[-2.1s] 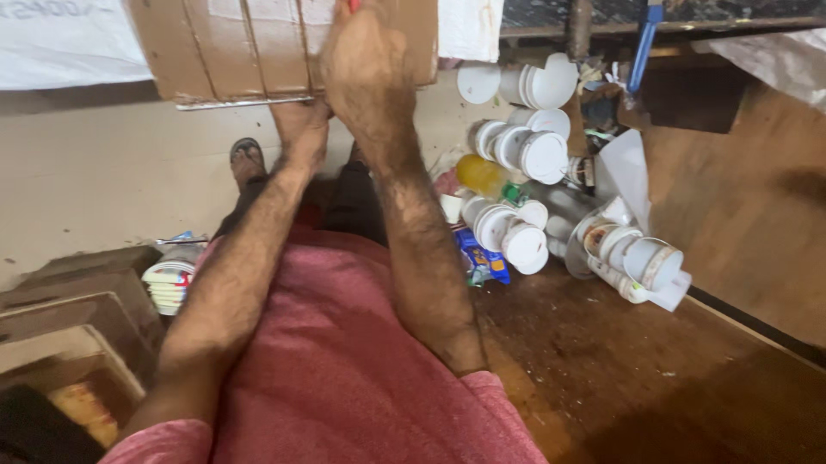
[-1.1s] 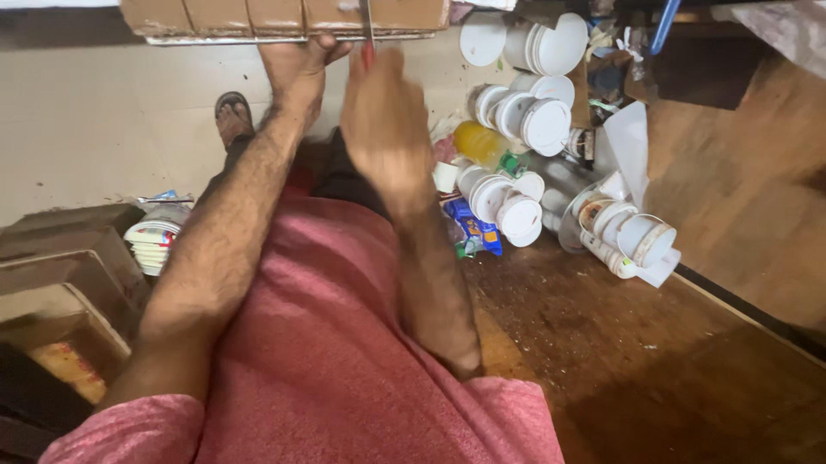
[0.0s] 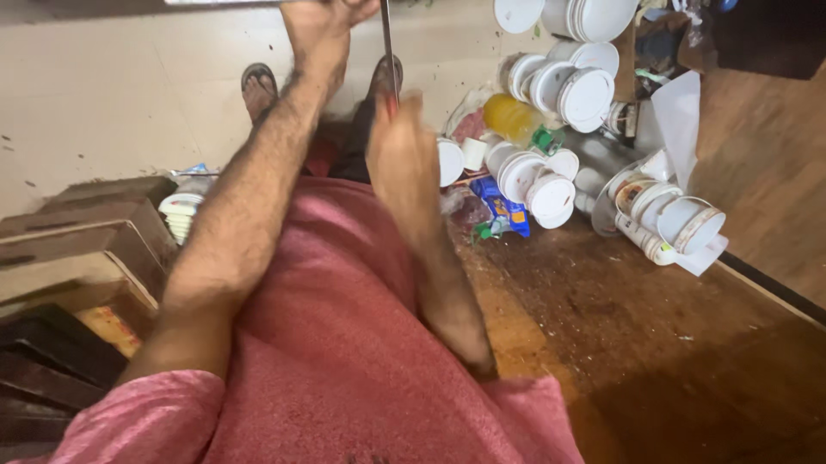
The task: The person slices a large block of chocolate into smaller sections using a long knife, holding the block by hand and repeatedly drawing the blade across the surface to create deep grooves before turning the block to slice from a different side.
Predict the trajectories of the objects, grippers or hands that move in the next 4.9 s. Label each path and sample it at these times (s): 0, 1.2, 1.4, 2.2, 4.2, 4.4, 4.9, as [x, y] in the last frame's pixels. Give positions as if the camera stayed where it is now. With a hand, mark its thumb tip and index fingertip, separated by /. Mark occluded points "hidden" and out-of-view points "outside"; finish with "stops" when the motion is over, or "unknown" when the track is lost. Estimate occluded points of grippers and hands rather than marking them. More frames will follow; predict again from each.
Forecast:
scored brown chocolate block on its board: [239, 3] outside outside outside hidden hidden outside
long knife with red handle: [386, 28] outside outside outside [428, 18] [431, 28] [413, 7]
left hand: outside outside [389, 6]/outside [390, 6]/outside unknown
right hand: [379, 94]/[398, 98] [480, 155]/[489, 154] outside outside [406, 65]/[425, 76] [410, 65]/[427, 75] [393, 72]/[408, 78]

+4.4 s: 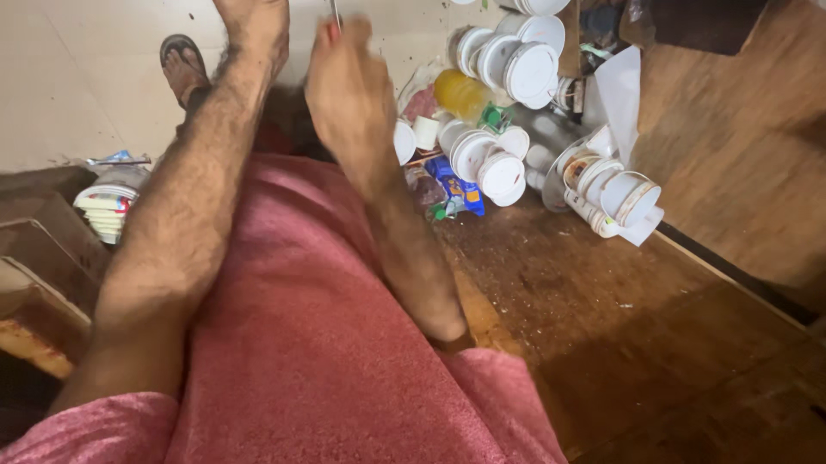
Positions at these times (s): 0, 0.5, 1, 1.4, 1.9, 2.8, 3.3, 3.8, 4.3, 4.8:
long knife with red handle: [336, 9] outside [358, 167] outside outside outside outside outside outside outside
right hand: [325, 45]/[348, 56] [311, 50]/[331, 57] [392, 307]/[401, 311] [510, 51]/[527, 45] outside outside outside outside outside outside

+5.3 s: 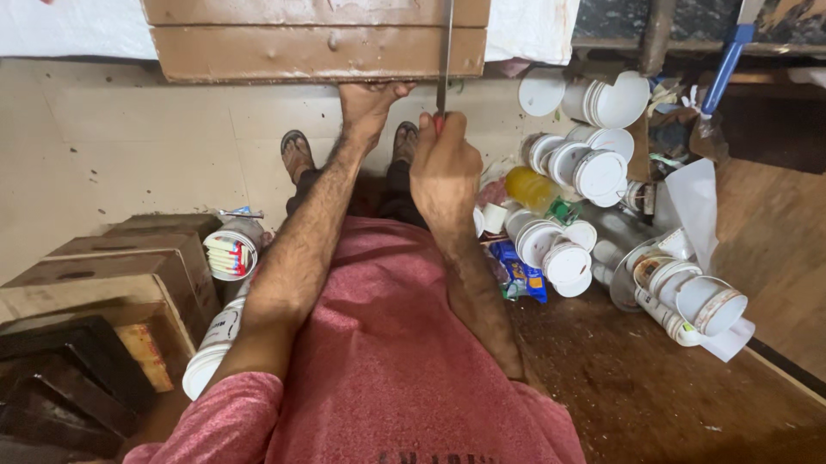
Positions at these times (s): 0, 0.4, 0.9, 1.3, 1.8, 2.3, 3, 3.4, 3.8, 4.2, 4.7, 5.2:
scored brown chocolate block on its board: [316, 32] [311, 49] [310, 56] [310, 56] [307, 55] [333, 32] [358, 39] [358, 39] [381, 39] [398, 49] [403, 50] [440, 52]
long knife with red handle: [445, 39] [434, 50] [431, 59] [432, 61] [431, 60] [424, 35] [421, 44] [419, 45] [393, 46] [380, 57] [385, 56] [360, 59]
left hand: [408, 85]/[398, 68] [405, 78]/[393, 60] [405, 79]/[393, 61] [405, 81]/[393, 61] [404, 77]/[393, 61] [394, 73]/[388, 65] [388, 69]/[381, 59] [389, 70]/[384, 61] [376, 76]/[373, 65] [365, 79]/[359, 63] [366, 80]/[361, 62] [357, 76]/[351, 60]
right hand: [425, 117]/[437, 124] [417, 107]/[432, 116] [415, 104]/[430, 114] [416, 104]/[431, 114] [414, 101]/[429, 111] [407, 85]/[424, 94] [404, 83]/[419, 93] [403, 82]/[415, 96] [381, 87]/[397, 99] [368, 88]/[387, 97] [370, 83]/[387, 95] [351, 89]/[368, 101]

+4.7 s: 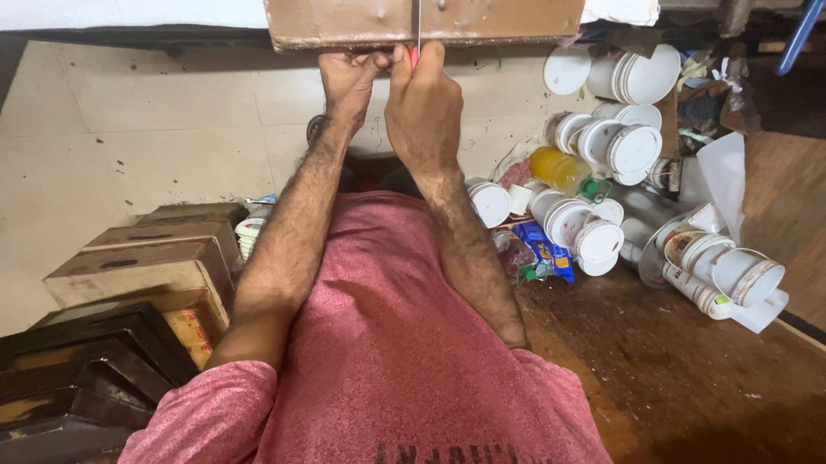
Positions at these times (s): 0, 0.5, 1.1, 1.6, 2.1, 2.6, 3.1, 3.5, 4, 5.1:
scored brown chocolate block on its board: [426, 21] [464, 22] [454, 17] outside outside [380, 6] [377, 6] [375, 10] [371, 22] hidden
long knife with red handle: [416, 18] [390, 22] [460, 10] outside outside outside outside outside hidden [501, 54]
left hand: [388, 53]/[381, 35] [379, 50]/[371, 34] [369, 55]/[358, 34] [457, 51]/[451, 34] [467, 46]/[460, 27] [470, 50]/[449, 19] [471, 49]/[451, 21] [470, 50]/[447, 19] [472, 45]/[445, 13] unknown
right hand: [397, 51]/[413, 64] [376, 59]/[393, 71] [437, 49]/[447, 54] [565, 21]/[561, 39] outside outside outside outside outside [491, 101]/[499, 109]

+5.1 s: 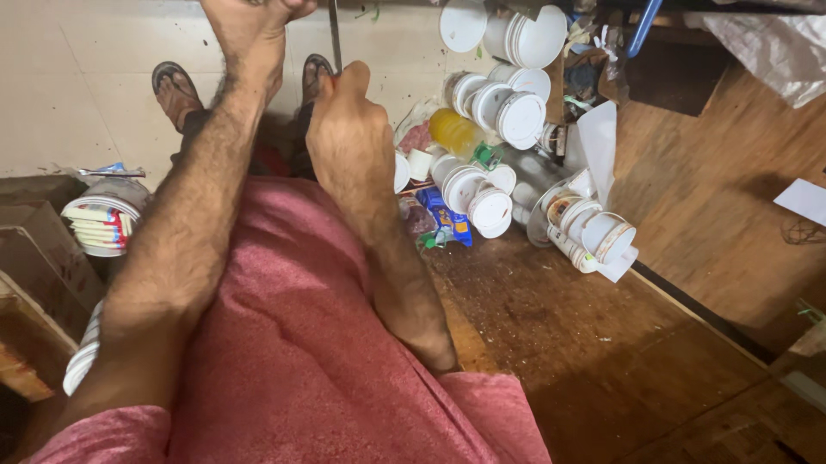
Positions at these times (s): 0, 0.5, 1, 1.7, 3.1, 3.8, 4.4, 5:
long knife with red handle: [334, 28] [334, 45] [314, 17] [353, 197] outside outside [317, 5] [327, 36]
right hand: [325, 92]/[341, 102] [323, 97]/[344, 103] [306, 74]/[329, 77] [369, 325]/[371, 330] outside outside [314, 97]/[336, 108] [315, 86]/[339, 93]

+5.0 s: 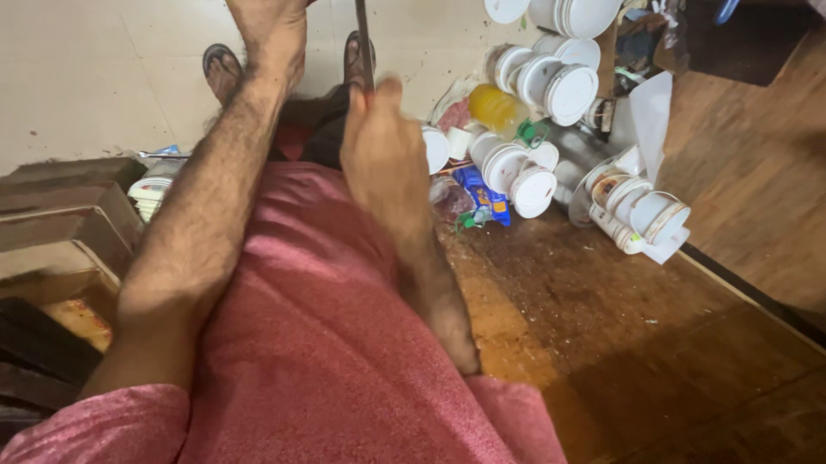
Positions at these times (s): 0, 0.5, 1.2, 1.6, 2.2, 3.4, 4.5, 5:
long knife with red handle: [363, 32] [360, 27] [345, 103] [443, 63] outside outside outside outside
right hand: [351, 83]/[374, 88] [344, 81]/[367, 82] [352, 226]/[380, 208] [397, 289]/[410, 278] outside outside outside outside

